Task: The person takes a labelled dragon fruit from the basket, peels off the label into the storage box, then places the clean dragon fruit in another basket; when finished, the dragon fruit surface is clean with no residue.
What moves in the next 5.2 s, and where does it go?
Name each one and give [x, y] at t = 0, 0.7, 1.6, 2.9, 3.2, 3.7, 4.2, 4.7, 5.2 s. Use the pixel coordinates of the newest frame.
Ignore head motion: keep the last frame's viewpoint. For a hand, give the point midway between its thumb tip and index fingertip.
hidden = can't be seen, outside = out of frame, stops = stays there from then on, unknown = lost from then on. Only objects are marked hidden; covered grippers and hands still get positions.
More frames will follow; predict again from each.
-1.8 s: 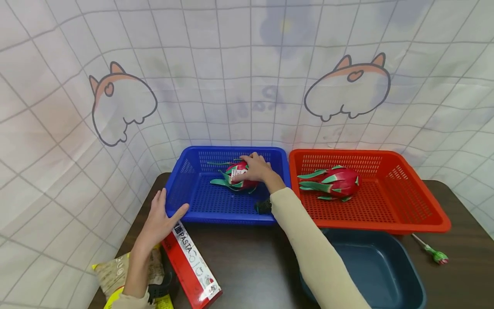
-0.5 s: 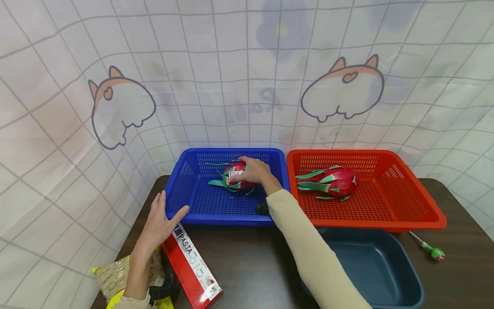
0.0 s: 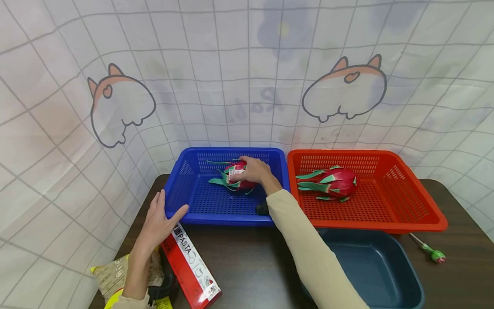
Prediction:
red dragon fruit with green leaves: [241, 176] [238, 169] [234, 177] [258, 229] [259, 240] [255, 254] [250, 264] [247, 269] [249, 265]
white and red fruit label sticker: [236, 174] [234, 166] [231, 171] [263, 230] [265, 243] [261, 259] [255, 269] [252, 274] [255, 268]
right hand: [235, 167] [233, 159] [229, 164] [253, 209] [254, 222] [250, 237] [243, 248] [241, 253] [247, 250]

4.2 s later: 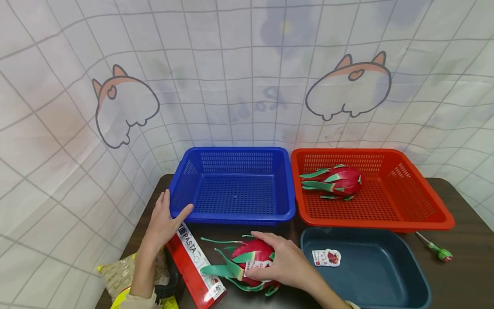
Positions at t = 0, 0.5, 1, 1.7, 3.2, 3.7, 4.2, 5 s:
right hand: [247, 247] [245, 252] [251, 250] [259, 248] [249, 251] stops

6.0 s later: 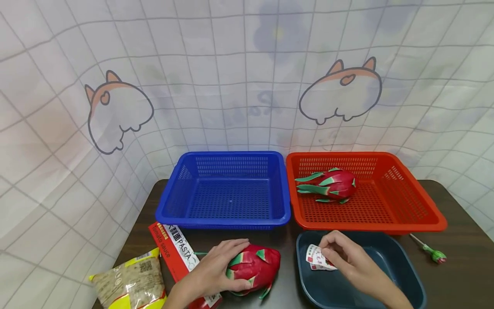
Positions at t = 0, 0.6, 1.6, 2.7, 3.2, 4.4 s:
white and red fruit label sticker: [320, 257] [353, 268] [354, 274] stops
right hand: [317, 247] [347, 256] [347, 268] [352, 267] [399, 233] [424, 211]

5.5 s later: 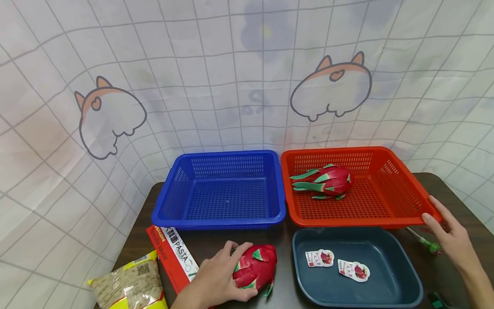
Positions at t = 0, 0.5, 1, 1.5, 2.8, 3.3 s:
red dragon fruit with green leaves: [250, 268] [252, 268] [252, 269] [252, 263] [343, 201] [342, 203]
left hand: [255, 260] [257, 261] [258, 261] [260, 257] [346, 200] [344, 203]

